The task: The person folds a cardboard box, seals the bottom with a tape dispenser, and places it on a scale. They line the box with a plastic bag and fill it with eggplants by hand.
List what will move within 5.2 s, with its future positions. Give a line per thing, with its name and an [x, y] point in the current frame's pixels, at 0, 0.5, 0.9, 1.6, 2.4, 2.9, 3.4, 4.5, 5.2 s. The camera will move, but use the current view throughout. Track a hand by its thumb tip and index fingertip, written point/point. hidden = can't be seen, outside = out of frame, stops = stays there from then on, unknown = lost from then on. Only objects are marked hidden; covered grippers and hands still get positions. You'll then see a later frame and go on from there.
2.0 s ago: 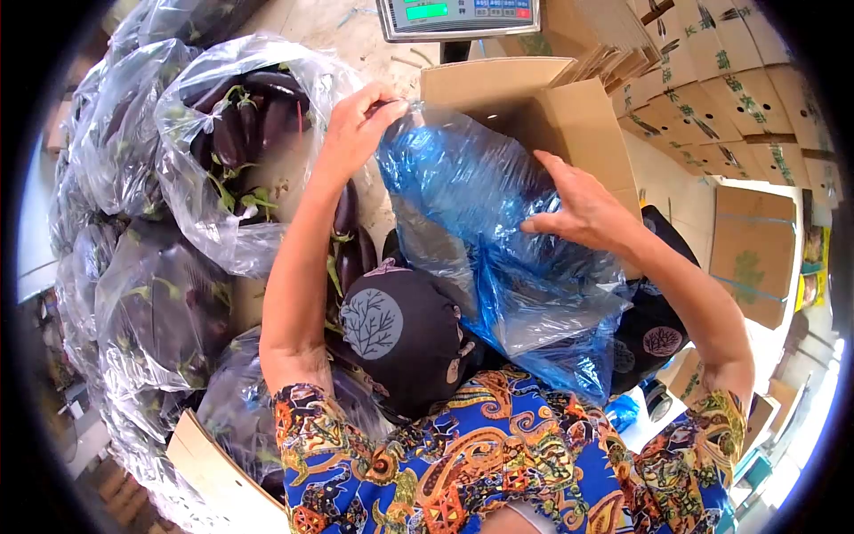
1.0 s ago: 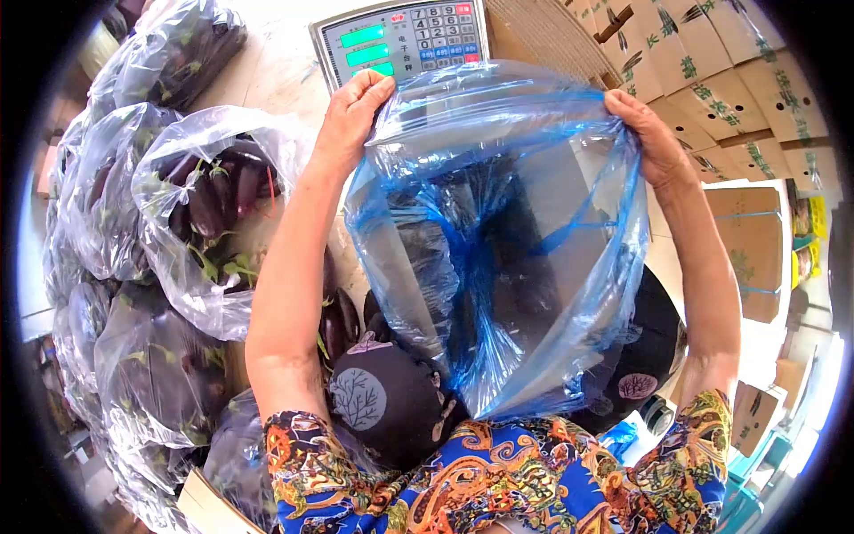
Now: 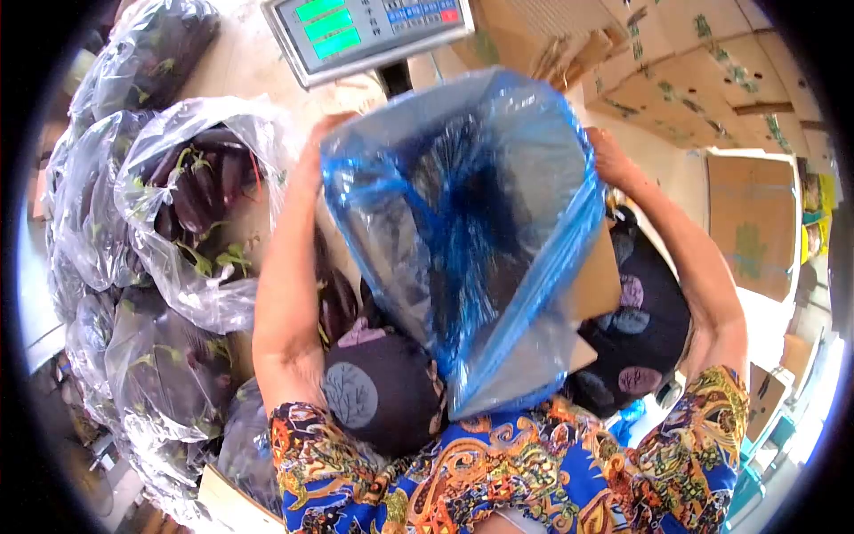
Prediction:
blue plastic liner bag: [460, 227] [509, 293] [455, 220] [454, 209] [445, 194] [449, 176] [466, 181] [445, 200] [443, 214]
open cardboard box: [474, 234] [482, 257] [482, 257] [482, 257] [456, 211] [455, 188] [474, 192] [452, 203] [443, 215]
left hand: [347, 126]/[353, 121] [460, 321]/[453, 261] [492, 344]/[501, 325] [517, 320]/[523, 303] [542, 317]/[551, 308] [525, 299]/[535, 286] [548, 309]/[558, 300] [515, 384]/[517, 367] [358, 123]/[356, 111]
right hand: [571, 137]/[567, 133] [582, 245]/[583, 257] [570, 264]/[570, 276] [551, 266]/[553, 274] [562, 169]/[570, 158] [575, 173]/[569, 169] [608, 181]/[602, 174] [508, 187]/[544, 122] [501, 76]/[510, 50]

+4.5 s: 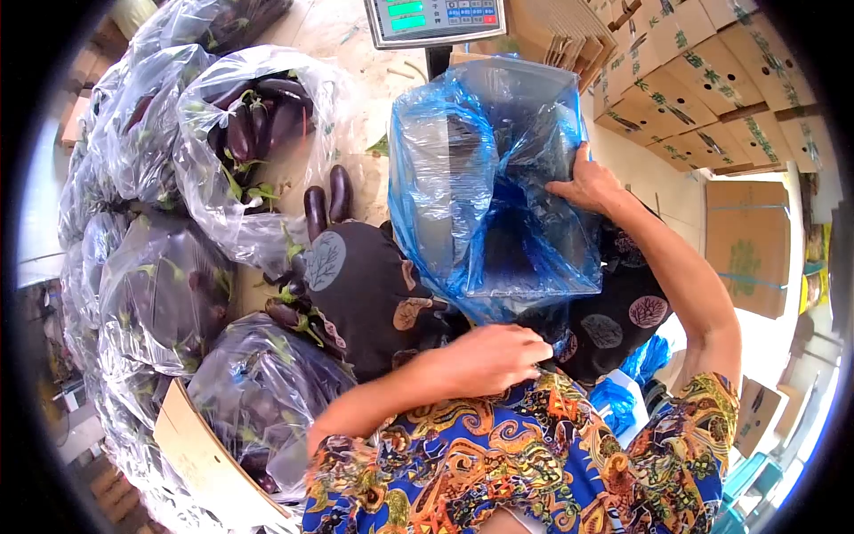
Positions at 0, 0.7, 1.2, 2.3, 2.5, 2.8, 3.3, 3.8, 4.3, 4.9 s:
blue plastic liner bag: [494, 187] [498, 183] [468, 172] [489, 200] [489, 199] [494, 188] [512, 188] [368, 184] [368, 184] [516, 186]
open cardboard box: [500, 190] [499, 179] [469, 171] [482, 194] [474, 188] stops
slender dark eggplant: [315, 211] [315, 211] [315, 211] [315, 211] [315, 211] [315, 211] [312, 213] [311, 87] [500, 180] hidden
left hand: [532, 365]/[536, 348] [437, 96]/[436, 87] [369, 83]/[377, 80] [412, 76]/[414, 73] [398, 87]/[402, 83] [346, 229]/[346, 223] [321, 229]/[304, 221] [294, 119]/[306, 79] [306, 198]/[308, 191] [326, 198]/[334, 197]
right hand: [552, 188]/[591, 140] [565, 84]/[576, 65] [543, 74]/[536, 69] [483, 234]/[480, 220] [467, 222]/[462, 213] [481, 204]/[465, 199] [485, 215]/[471, 211] [433, 56]/[417, 55] [481, 184]/[497, 183] [480, 215]/[483, 201]

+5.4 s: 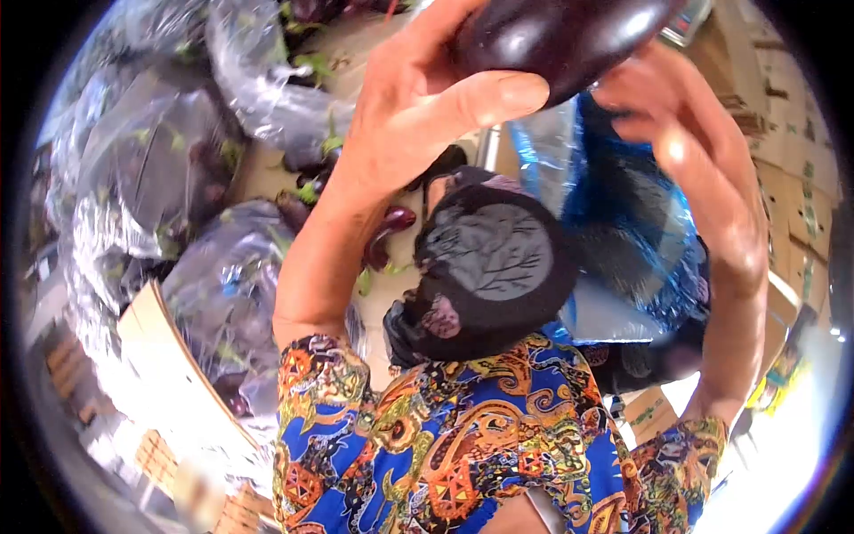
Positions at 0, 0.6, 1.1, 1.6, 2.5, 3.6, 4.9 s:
blue plastic liner bag: [614, 214] [624, 171] [624, 173] [630, 173] [628, 166] stops
open clear bag of eggplants: [294, 53] [294, 53] [294, 53] outside outside [348, 9] [348, 9]
curved eggplant with long stem: hidden hidden outside outside outside [333, 21] hidden
left hand: [512, 70]/outside [406, 223]/[383, 188] [320, 23]/[296, 12] [436, 18]/outside outside [368, 69]/[346, 8] [373, 80]/[363, 67]
right hand: [677, 131]/[625, 47] [575, 221]/[577, 210] [580, 211]/[580, 202] [581, 208]/[579, 203] [574, 211]/[567, 195] [614, 152]/[609, 127] [576, 185]/[595, 156]

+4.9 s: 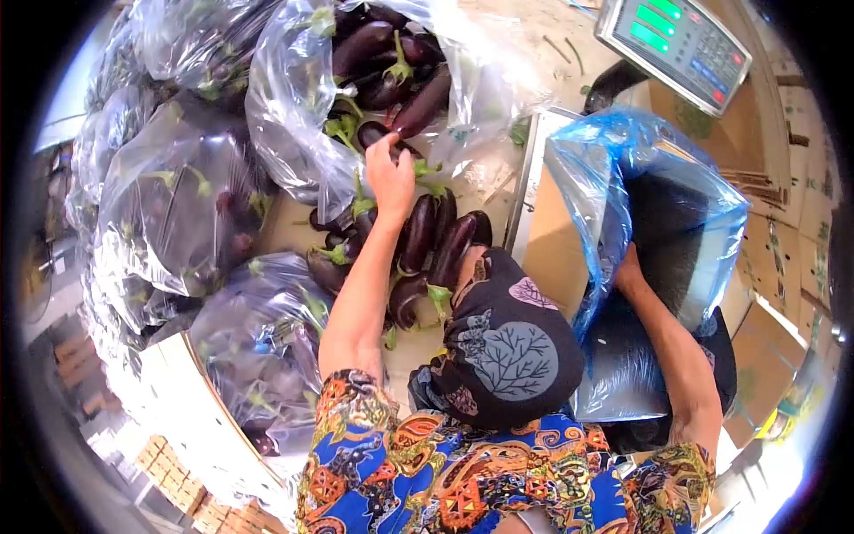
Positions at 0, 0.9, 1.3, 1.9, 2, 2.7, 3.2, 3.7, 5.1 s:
blue plastic liner bag: [643, 254] [658, 270] [662, 283] [649, 278] [649, 273] [622, 236] [625, 238] [632, 246] [632, 267]
open clear bag of eggplants: [380, 93] [380, 93] [380, 93] [380, 93] [380, 93] [380, 93] [383, 72] [375, 63] [386, 89]
long purple eggplant: [387, 91] [382, 107] [401, 137] [451, 159] [467, 169] stops
long reddish-purple eggplant: [423, 104] [423, 104] [423, 104] [423, 104] [423, 104] [423, 104] [423, 104] hidden [400, 143]
left hand: [405, 152]/[395, 138] [356, 113]/[354, 97] [339, 142]/[361, 119] [434, 152]/[415, 131] [434, 132]/[413, 115] [457, 92]/[453, 62] [487, 74]/[483, 43] [423, 55]/[423, 40] [340, 151]/[340, 142]
right hand: [588, 250]/[606, 220] [596, 249]/[611, 224] [603, 285]/[599, 253] [529, 203]/[532, 174] [523, 205]/[531, 186] [513, 180]/[507, 155] [514, 182]/[509, 160] [518, 180]/[515, 162] [524, 117]/[527, 101]

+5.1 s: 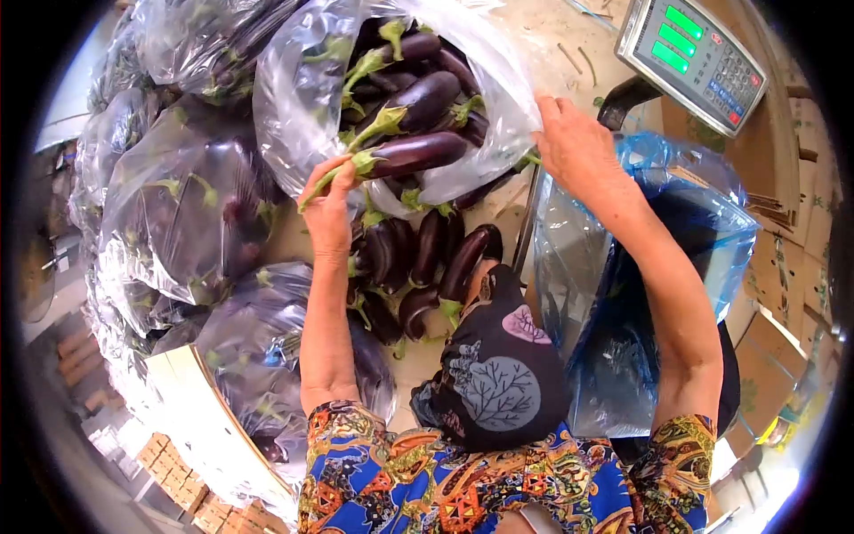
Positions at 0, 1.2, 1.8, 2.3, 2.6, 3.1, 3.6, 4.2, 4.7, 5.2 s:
blue plastic liner bag: [640, 280] [640, 280] [640, 280] [648, 293] [655, 293] [651, 280] [641, 295] [635, 294] [613, 286] [626, 292]
open cardboard box: [638, 287] [638, 287] [638, 287] [638, 287] [637, 283] [634, 272] [627, 286] [628, 290] [646, 317] [646, 317]
open clear bag of eggplants: [398, 100] [412, 112] stops
long reddish-purple eggplant: [411, 154] [627, 314] hidden hidden hidden hidden hidden hidden hidden hidden
large dark eggplant with long stem: [424, 101] [424, 101] [431, 99] [606, 120] [667, 266] [615, 224] [624, 232] [633, 256] [634, 243] [637, 238]
left hand: [349, 166]/[349, 156] [453, 162]/[460, 156] [437, 137]/[404, 110] [550, 155]/[559, 147] [665, 277]/[644, 248] [588, 281]/[617, 240] [594, 277]/[604, 261] [539, 230]/[532, 201] [492, 194]/[486, 189] [496, 200]/[496, 198]
right hand: [543, 132]/[546, 115] [644, 297]/[658, 273] [600, 290]/[598, 265] [513, 320]/[507, 298] [515, 364]/[516, 347] [507, 367]/[503, 350] [518, 371]/[500, 349] [503, 370]/[493, 355] [622, 279]/[633, 262] [586, 273]/[601, 252]

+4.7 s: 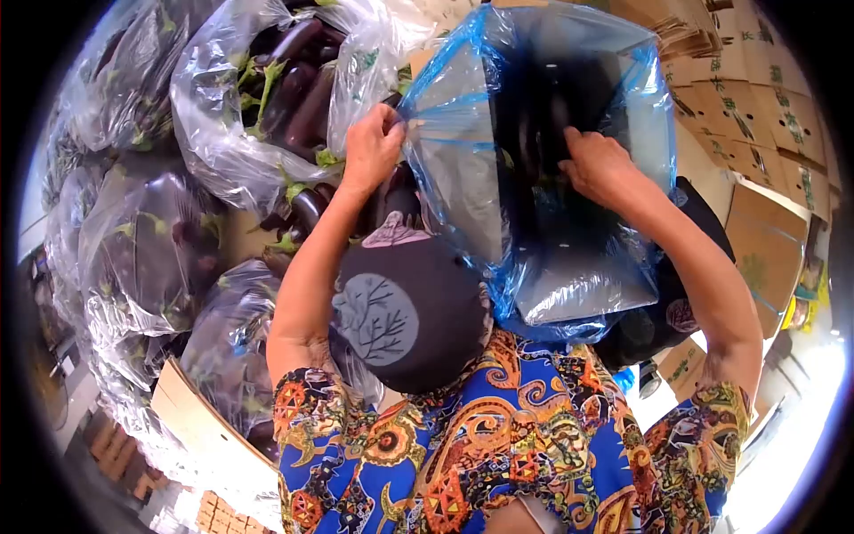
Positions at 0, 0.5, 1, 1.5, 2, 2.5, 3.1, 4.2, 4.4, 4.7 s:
blue plastic liner bag: [544, 167] [560, 167] [585, 175] [585, 175] [585, 175] [585, 175] [585, 175] [537, 177] [541, 164] [565, 163]
long reddish-purple eggplant: hidden hidden hidden hidden hidden hidden [683, 116] [588, 182] [534, 187] [532, 177]
large dark eggplant with long stem: [560, 123] [563, 118] [607, 134] [535, 121] [537, 121] [536, 106] [550, 118] hidden hidden hidden
left hand: [399, 126]/[393, 124] [403, 128]/[404, 128] [347, 96]/[341, 82] [547, 115]/[544, 69] [540, 130]/[555, 81] [532, 126]/[545, 75] [545, 147]/[591, 123] [487, 140]/[483, 132] [497, 144]/[509, 131] [398, 138]/[405, 125]
right hand: [566, 167]/[572, 148] [523, 172]/[535, 149] [664, 130]/[663, 97] [598, 150]/[597, 131] [572, 200]/[564, 187] [578, 185]/[570, 176] [732, 160]/[739, 117] [600, 136]/[611, 131] [520, 136]/[539, 133] [510, 170]/[517, 147]

